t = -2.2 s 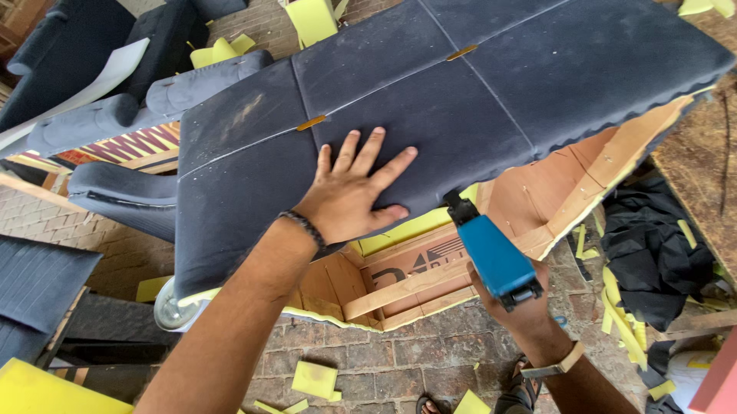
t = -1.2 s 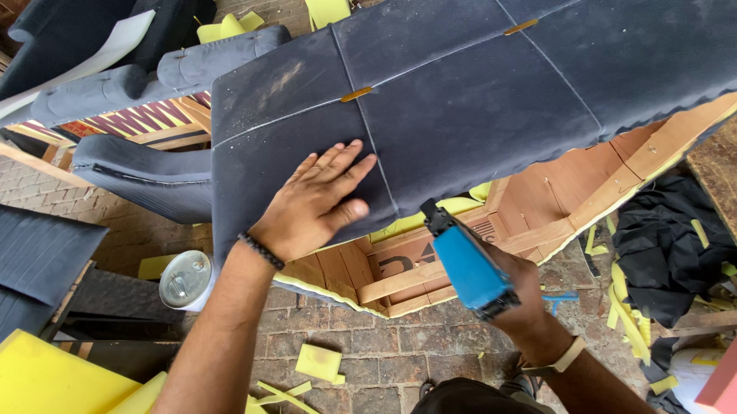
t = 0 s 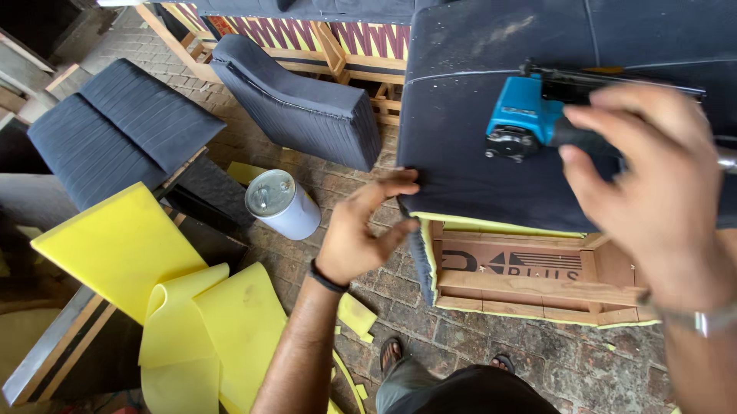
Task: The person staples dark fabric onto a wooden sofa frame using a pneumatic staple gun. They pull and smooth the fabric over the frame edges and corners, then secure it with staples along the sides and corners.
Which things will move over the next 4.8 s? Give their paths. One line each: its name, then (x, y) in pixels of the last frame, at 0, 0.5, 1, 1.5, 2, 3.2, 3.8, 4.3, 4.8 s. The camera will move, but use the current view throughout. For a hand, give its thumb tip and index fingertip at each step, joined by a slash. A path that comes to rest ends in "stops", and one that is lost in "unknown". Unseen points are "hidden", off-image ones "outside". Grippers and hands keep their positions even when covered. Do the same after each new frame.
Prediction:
blue pneumatic staple gun: (553, 117) (536, 124) (536, 124) (536, 124) (536, 124) (534, 129) (463, 287) (445, 281) (433, 280)
small yellow foam scrap: hidden hidden (434, 228) (461, 275) hidden hidden hidden hidden hidden
left hand: (415, 224)/(414, 189) (409, 195)/(405, 189) (446, 149)/(464, 139) (406, 199)/(433, 175) (418, 206)/(430, 196) (425, 221)/(449, 169) (418, 220)/(451, 172) (413, 201)/(447, 165) (405, 203)/(445, 164)
right hand: (562, 154)/(578, 125) (424, 218)/(421, 230) (441, 221)/(440, 235) (469, 300)/(483, 298) (411, 215)/(411, 198) (521, 177)/(564, 99) (432, 308)/(445, 303) (430, 305)/(444, 314) (425, 296)/(436, 287)

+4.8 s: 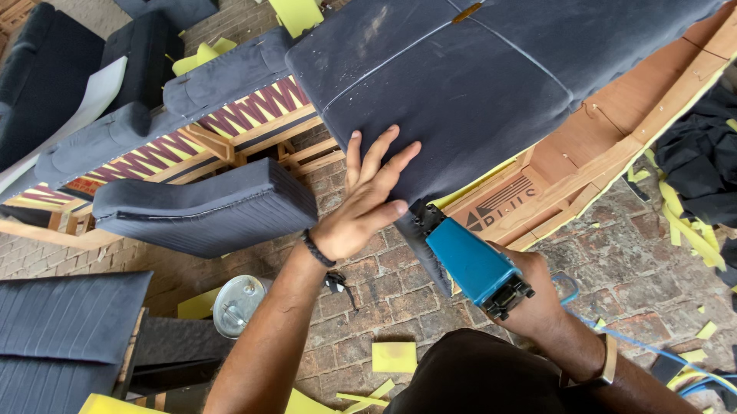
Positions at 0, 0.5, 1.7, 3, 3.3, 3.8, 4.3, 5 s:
blue pneumatic staple gun: (472, 259) (594, 231) (551, 214) (483, 256) (570, 219) (576, 205) (615, 195) (673, 164)
left hand: (406, 207)/(415, 152) (499, 141)/(503, 85) (485, 186)/(519, 105) (445, 74)/(468, 46) (431, 66)/(464, 50) (431, 65)/(455, 54) (423, 66)/(442, 56) (417, 64)/(417, 57)
right hand: (473, 280)/(476, 264) (555, 260)/(568, 237) (545, 235)/(547, 232) (487, 267)/(488, 234) (546, 242)/(556, 247) (561, 214)/(572, 227) (576, 215)/(590, 227) (644, 201)/(666, 212)

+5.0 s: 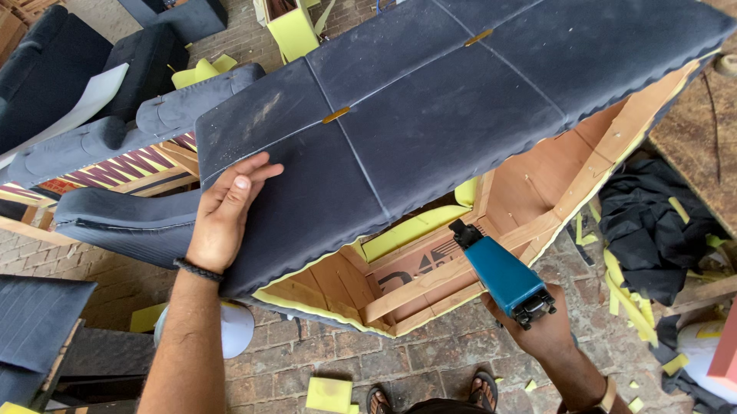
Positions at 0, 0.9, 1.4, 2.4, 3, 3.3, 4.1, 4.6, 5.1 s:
blue pneumatic staple gun: (502, 271) (653, 202) outside hidden hidden hidden hidden outside outside
wooden sofa frame covered in dark fabric: (438, 144) (438, 144) (438, 144) (396, 154) (401, 154) (403, 151) (480, 99) (426, 104) (422, 93)
left hand: (242, 173)/(266, 157) (583, 179)/(588, 100) outside (668, 88)/(657, 49) (195, 291)/(181, 290) (186, 299)/(203, 284) (233, 123)/(236, 124) (215, 264)/(218, 255) (312, 252)/(300, 231)
right hand: (486, 299)/(504, 312) (625, 226)/(641, 226) outside (643, 7)/outside (515, 19)/outside (546, 16)/outside (719, 89)/(702, 81) (665, 60)/(664, 4) (621, 10)/outside

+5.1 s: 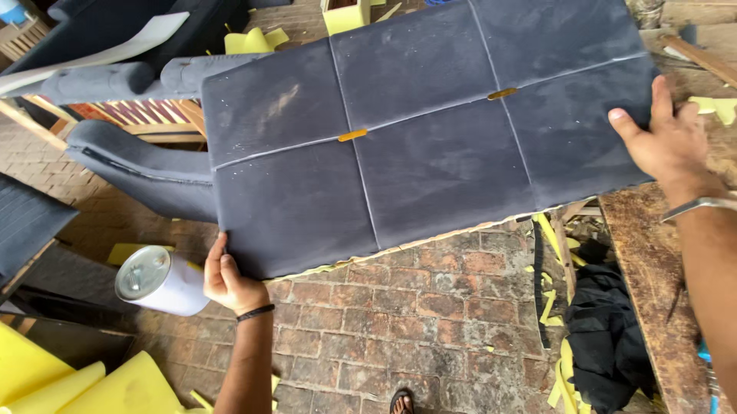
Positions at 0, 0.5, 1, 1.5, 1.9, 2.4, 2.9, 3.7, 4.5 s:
blue pneumatic staple gun: (707, 359) (707, 359) hidden hidden hidden hidden hidden hidden (556, 326)
wooden sofa frame covered in dark fabric: (426, 129) (423, 103) (383, 131) (358, 238) (343, 306) (347, 362) (373, 383) (389, 328) (382, 214)
left hand: (230, 256)/(226, 234) (215, 142)/(211, 129) (373, 207)/(310, 209) (353, 302)/(302, 326) (322, 350)/(350, 346) outside outside outside (364, 370)/(367, 363)
right hand: (622, 116)/(682, 78) (567, 157)/(654, 142) (429, 194)/(449, 153) (391, 219)/(412, 145) (364, 340)/(372, 285) outside outside (652, 390)/(659, 380) (558, 357)/(574, 323)

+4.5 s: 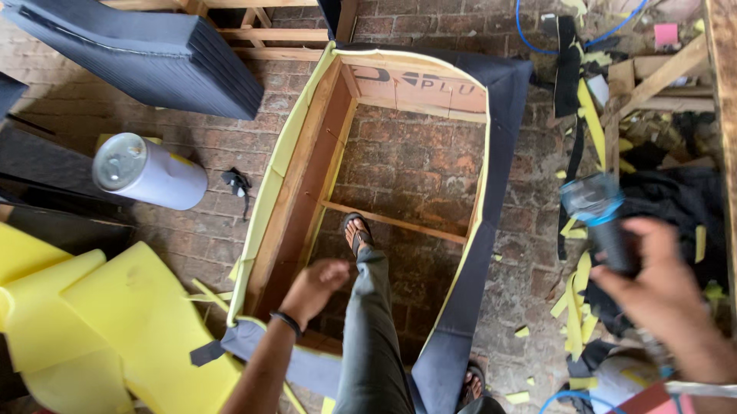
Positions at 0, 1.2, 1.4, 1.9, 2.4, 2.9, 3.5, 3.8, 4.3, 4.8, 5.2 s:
blue pneumatic staple gun: (608, 230) (378, 109) (389, 111) (384, 118) (394, 119) stops
left hand: (341, 275)/(346, 267) (331, 135)/(315, 108) (334, 134)/(322, 110) (334, 137)/(325, 111) (334, 138)/(326, 111) (333, 137)/(324, 108) (345, 69)/(329, 51) (344, 71)/(328, 43) (348, 73)/(329, 43) (343, 66)/(328, 41) (343, 69)/(332, 41)
right hand: (597, 270)/(631, 227) (378, 116)/(386, 106) (392, 118)/(397, 110) (387, 128)/(381, 119) (347, 62)/(345, 69) (344, 53)/(342, 58) (353, 75)/(346, 77) (350, 81)/(346, 82) (352, 82)/(357, 82) (354, 85)/(354, 83) (356, 87)/(356, 89)

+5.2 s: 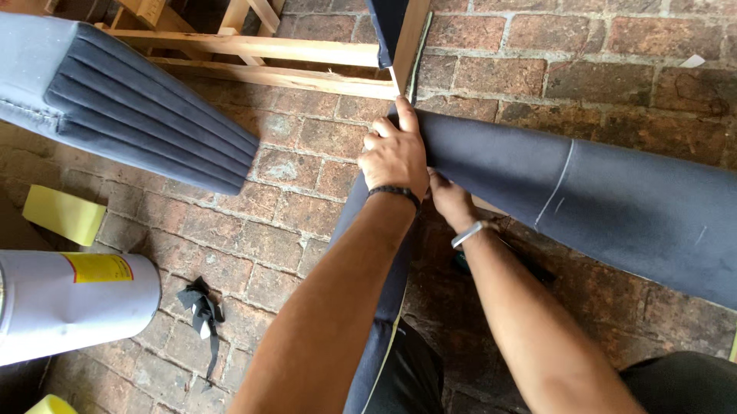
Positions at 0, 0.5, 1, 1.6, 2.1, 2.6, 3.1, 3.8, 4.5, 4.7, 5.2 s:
blue pneumatic staple gun: (512, 262) (499, 261) (462, 264) (439, 229) (443, 226) (456, 231) (429, 221) (434, 224) (432, 230) (442, 227) (505, 268)
left hand: (412, 163)/(390, 95) (422, 172)/(397, 95) (414, 161)/(396, 95) (409, 158)/(397, 94) (407, 158)/(396, 92) (398, 190)/(367, 133) (395, 181)/(374, 129) (407, 179)/(377, 128) (394, 195)/(378, 127) (401, 200)/(379, 125) (419, 177)/(409, 96)
right hand: (429, 171)/(426, 172) (500, 281)/(508, 260) (471, 260)/(445, 243) (451, 224)/(455, 241) (450, 212)/(457, 227) (463, 224)/(435, 213) (435, 212)/(441, 224) (443, 222)/(425, 218) (438, 224)/(430, 225) (447, 219)/(428, 214) (511, 295)/(510, 261)

